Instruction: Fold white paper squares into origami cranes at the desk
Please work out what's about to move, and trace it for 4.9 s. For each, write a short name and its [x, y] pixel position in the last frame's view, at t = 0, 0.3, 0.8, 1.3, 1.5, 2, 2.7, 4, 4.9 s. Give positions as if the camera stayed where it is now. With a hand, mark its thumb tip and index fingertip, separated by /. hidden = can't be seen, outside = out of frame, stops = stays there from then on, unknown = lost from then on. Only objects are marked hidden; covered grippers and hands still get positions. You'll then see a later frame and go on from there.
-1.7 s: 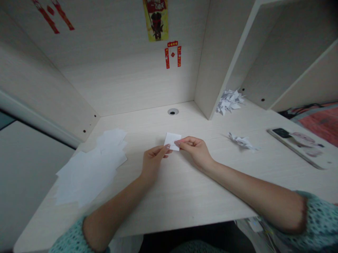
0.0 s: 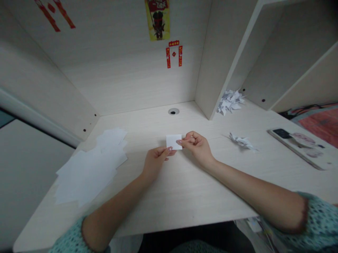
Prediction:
folded white paper square: [174, 141] [174, 141] [173, 141] [177, 142] [176, 150] [172, 145] [171, 145] [173, 142] [171, 141]
left hand: [172, 148]/[175, 149] [171, 148]/[175, 149] [171, 147]/[174, 149] [164, 142]/[170, 142] [171, 147]/[174, 145] [171, 147]/[171, 147] [169, 145]/[170, 148] [175, 152]/[173, 143] [170, 147]/[170, 146]
right hand: [179, 142]/[186, 142] [176, 147]/[181, 139] [179, 143]/[183, 139] [183, 138]/[183, 138] [180, 144]/[175, 145] [175, 147]/[180, 152] [178, 145]/[176, 136] [178, 145]/[175, 143] [177, 147]/[177, 145]

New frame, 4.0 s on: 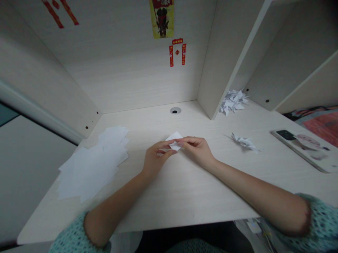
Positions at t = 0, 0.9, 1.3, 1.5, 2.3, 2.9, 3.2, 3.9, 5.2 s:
left hand: [176, 151]/[175, 141] [171, 145]/[171, 144] [171, 145]/[170, 143] [171, 145]/[170, 143] [172, 145]/[169, 146] [172, 146]/[169, 146] [171, 145]/[166, 145] [176, 148]/[164, 138] [173, 147]/[167, 141]
right hand: [179, 144]/[176, 141] [178, 146]/[178, 144] [178, 146]/[178, 141] [178, 145]/[178, 140] [178, 145]/[178, 141] [178, 145]/[178, 141] [178, 145]/[178, 140] [178, 146]/[183, 147] [177, 149]/[178, 140]

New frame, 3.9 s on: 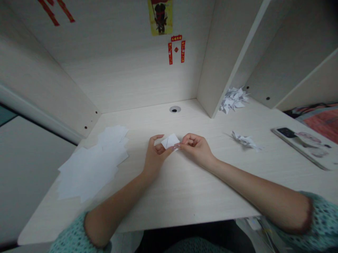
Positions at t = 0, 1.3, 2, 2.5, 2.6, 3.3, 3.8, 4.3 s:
left hand: [176, 148]/[164, 138] [173, 146]/[167, 140] [168, 142]/[161, 138] [170, 144]/[168, 137] [171, 144]/[170, 140] [169, 142]/[170, 146] [171, 146]/[169, 135] [170, 145]/[171, 142]
right hand: [178, 145]/[183, 146] [177, 148]/[178, 139] [178, 144]/[175, 135] [178, 143]/[176, 139] [178, 144]/[176, 140] [176, 144]/[176, 144] [179, 143]/[178, 140] [179, 145]/[179, 143]

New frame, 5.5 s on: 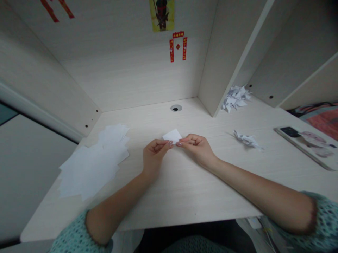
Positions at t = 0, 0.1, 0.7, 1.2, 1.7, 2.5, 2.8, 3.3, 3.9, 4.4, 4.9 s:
folded white paper square: [173, 136] [173, 136] [173, 137] [173, 137] [173, 137] [175, 139] [172, 138] [171, 140] [173, 137] [175, 134] [175, 144]
left hand: [172, 144]/[169, 143] [172, 144]/[169, 143] [172, 144]/[168, 144] [171, 143]/[161, 142] [171, 142]/[158, 145] [171, 142]/[158, 146] [169, 143]/[158, 141] [174, 146]/[163, 140] [172, 145]/[165, 138] [173, 145]/[171, 140] [173, 146]/[172, 148]

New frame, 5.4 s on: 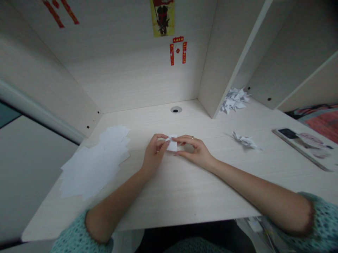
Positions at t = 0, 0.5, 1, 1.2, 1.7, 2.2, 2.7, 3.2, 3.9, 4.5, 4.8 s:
folded white paper square: [172, 144] [173, 144] [176, 139] stops
left hand: [171, 143]/[167, 139] [171, 143]/[171, 142] [171, 145]/[170, 142] [171, 145]/[170, 143] [172, 144]/[171, 142] [172, 145]/[170, 143] [169, 143]/[167, 143] [169, 144]/[168, 144] [170, 144]/[167, 142] [174, 147]/[175, 143] [175, 147]/[175, 140]
right hand: [176, 155]/[173, 141] [177, 155]/[172, 144] [179, 145]/[177, 140] [179, 145]/[179, 142] [180, 143]/[181, 143] [179, 143]/[180, 142] [179, 143]/[180, 144] [179, 142]/[180, 143] [179, 142]/[182, 143] [181, 140]/[190, 139] [181, 139]/[190, 138]

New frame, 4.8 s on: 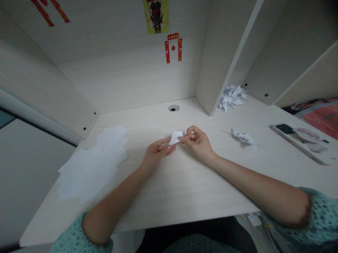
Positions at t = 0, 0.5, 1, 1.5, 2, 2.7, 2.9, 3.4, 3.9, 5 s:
folded white paper square: [176, 137] [176, 137] [175, 138] [175, 138] [175, 139] [173, 140] [173, 139] [181, 132] [176, 137] [176, 139]
left hand: [172, 146]/[172, 139] [171, 144]/[173, 147] [173, 146]/[176, 149] stops
right hand: [179, 138]/[188, 136] [179, 138]/[189, 136] [178, 139]/[188, 138] [178, 139]/[187, 137] [176, 145]/[182, 137] [177, 142]/[181, 137] [177, 141]/[182, 136] [186, 131]/[191, 128] [180, 137]/[186, 133] [182, 136]/[177, 136]

